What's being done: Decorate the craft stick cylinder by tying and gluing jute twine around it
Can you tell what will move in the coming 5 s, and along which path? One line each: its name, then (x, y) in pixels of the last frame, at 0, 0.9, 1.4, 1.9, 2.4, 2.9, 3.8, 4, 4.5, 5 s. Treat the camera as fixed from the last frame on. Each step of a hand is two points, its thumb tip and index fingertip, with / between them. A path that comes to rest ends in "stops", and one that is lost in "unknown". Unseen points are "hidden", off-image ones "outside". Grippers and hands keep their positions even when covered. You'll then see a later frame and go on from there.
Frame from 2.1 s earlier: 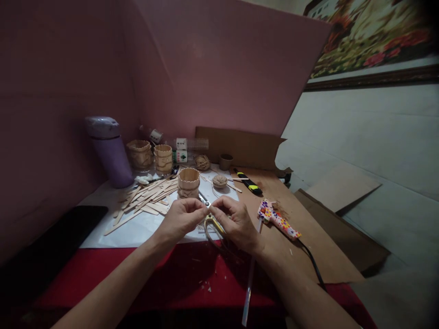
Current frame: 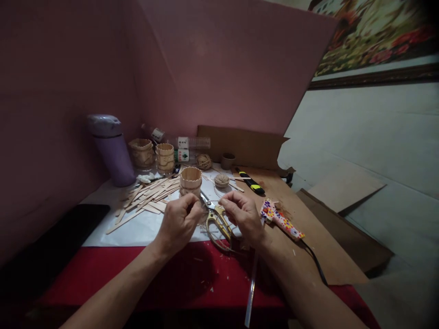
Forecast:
craft stick cylinder with twine bands: (191, 181) (191, 181) (191, 181) (191, 181) (189, 185) (196, 185) (204, 192) (205, 192) stops
length of jute twine: (211, 203) (223, 198) (216, 195) (207, 207) (219, 197) (225, 192) (218, 203) stops
left hand: (198, 203)/(193, 216) (205, 203)/(207, 211) (190, 194)/(188, 207) (205, 199)/(197, 217) (199, 193)/(185, 172) (204, 176)/(201, 174) (204, 190)/(207, 189) (206, 190)/(208, 188) (207, 191)/(212, 186) (207, 199)/(210, 179)
right hand: (220, 199)/(222, 206) (239, 184)/(239, 190) (241, 183)/(238, 190) (209, 207)/(206, 216) (219, 196)/(219, 202) (228, 193)/(224, 195) (222, 202)/(219, 207) stops

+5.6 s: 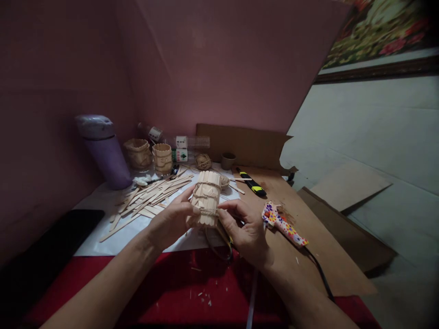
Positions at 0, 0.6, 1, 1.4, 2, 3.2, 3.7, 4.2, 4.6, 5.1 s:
length of jute twine: (216, 212) (215, 212) (212, 214) (213, 214) (212, 216) (215, 212) (225, 205) (231, 201) stops
left hand: (201, 212)/(209, 185) (200, 213)/(210, 186) (201, 214)/(211, 186) (204, 213)/(211, 184) (202, 212)/(205, 185) (200, 212)/(203, 182) (192, 211)/(206, 180) (184, 205)/(206, 183) (185, 207)/(208, 189) (188, 208)/(204, 192)
right hand: (220, 211)/(217, 213) (221, 216)/(213, 212) (220, 223)/(210, 216) (221, 223)/(212, 214) (218, 223)/(208, 216) (218, 222)/(211, 212) (227, 205)/(225, 205) (232, 201)/(228, 202) stops

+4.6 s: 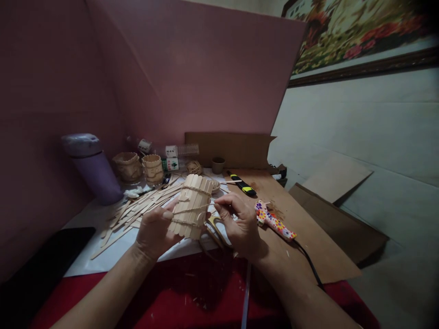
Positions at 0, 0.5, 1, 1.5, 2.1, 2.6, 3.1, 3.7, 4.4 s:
craft stick cylinder with twine bands: (192, 207) (193, 208) (191, 200) (196, 203) (184, 193) (178, 191) (183, 194) (188, 193) (198, 198)
length of jute twine: (213, 204) (213, 204) (210, 213) (199, 220) (211, 211) (218, 219) stops
floral hot glue gun: (270, 220) (270, 220) (270, 220) (270, 220) (270, 220) (270, 220) (268, 217) (275, 202) (244, 214)
left hand: (173, 214)/(195, 194) (176, 215)/(191, 197) (186, 211)/(188, 185) (195, 216)/(190, 185) (187, 205)/(179, 180) (184, 202)/(178, 182) (187, 205)/(184, 183) (192, 209)/(182, 181) (198, 213)/(196, 188)
right hand: (217, 205)/(214, 207) (218, 205)/(215, 207) (215, 210)/(214, 203) (205, 217)/(203, 220) (217, 204)/(216, 210) (221, 192)/(214, 196) (268, 217)/(266, 211) (271, 214)/(271, 210) (237, 220)/(244, 240)

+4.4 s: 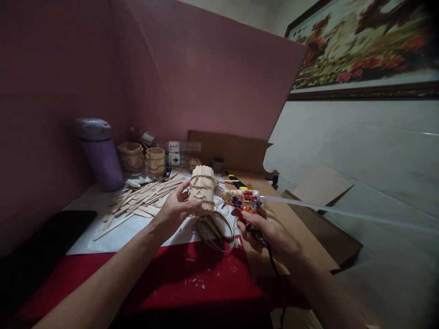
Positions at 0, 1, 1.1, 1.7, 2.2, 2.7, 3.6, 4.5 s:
floral hot glue gun: (246, 203) (237, 209) (237, 209) (236, 209) (237, 209) (238, 209) (239, 210) (242, 208)
right hand: (239, 209)/(243, 229) (231, 219)/(238, 242) (232, 219)/(239, 243) (232, 220)/(238, 244) (232, 220)/(238, 244) (233, 220)/(239, 242) (234, 219)/(240, 244) (235, 217)/(242, 240)

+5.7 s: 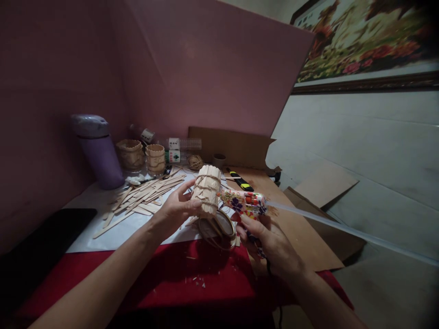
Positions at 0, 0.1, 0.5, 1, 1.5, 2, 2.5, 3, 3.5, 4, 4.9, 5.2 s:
craft stick cylinder with twine bands: (206, 190) (206, 191) (200, 186) (195, 181) (189, 177) (189, 177) (192, 180) (203, 189) (204, 190) (204, 190) (204, 190) (200, 187)
length of jute twine: hidden hidden (227, 205) (227, 205) (227, 205) (203, 215) (215, 200) (216, 202) (212, 201) (212, 203) (210, 202) (218, 202)
floral hot glue gun: (246, 204) (248, 203) (265, 196) (265, 209) (268, 212) stops
left hand: (204, 201)/(204, 180) (203, 200)/(205, 181) (196, 194)/(200, 179) (191, 188)/(196, 176) (187, 185)/(191, 174) (188, 185)/(191, 174) (190, 188)/(193, 176) (200, 202)/(203, 181) (201, 204)/(203, 182) (202, 205)/(206, 182) (202, 199)/(203, 181) (197, 194)/(200, 179)
right hand: (238, 214)/(243, 237) (240, 212)/(243, 234) (256, 203)/(260, 215) (266, 212)/(268, 208) (210, 214)/(209, 219) (205, 222)/(205, 225) (217, 192)/(221, 191) (220, 198)/(216, 201) (216, 201)/(213, 204) (218, 202)/(213, 205) (213, 205)/(209, 206) (233, 182)/(230, 186)

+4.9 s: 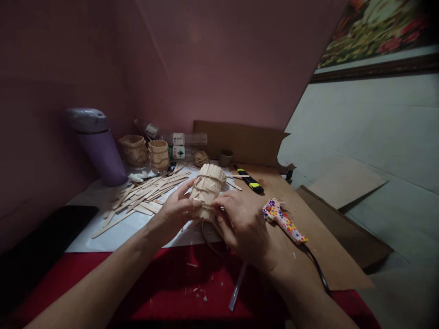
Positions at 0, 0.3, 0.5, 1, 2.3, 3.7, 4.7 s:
craft stick cylinder with twine bands: (207, 191) (203, 187) (204, 187) (203, 185) (205, 190) (206, 190) (198, 181)
length of jute twine: (212, 207) (222, 207) (223, 207) (216, 215) (223, 218) (224, 219) (214, 219)
left hand: (204, 203)/(206, 181) (198, 197)/(203, 178) (193, 195)/(201, 178) (192, 194)/(200, 176) (199, 203)/(202, 179) (199, 203)/(201, 180) (199, 199)/(194, 172)
right hand: (216, 210)/(211, 210) (240, 183)/(237, 187) (238, 191)/(235, 194) (223, 201)/(221, 203) (229, 195)/(221, 196) (231, 195)/(222, 197) (225, 205)/(218, 205)

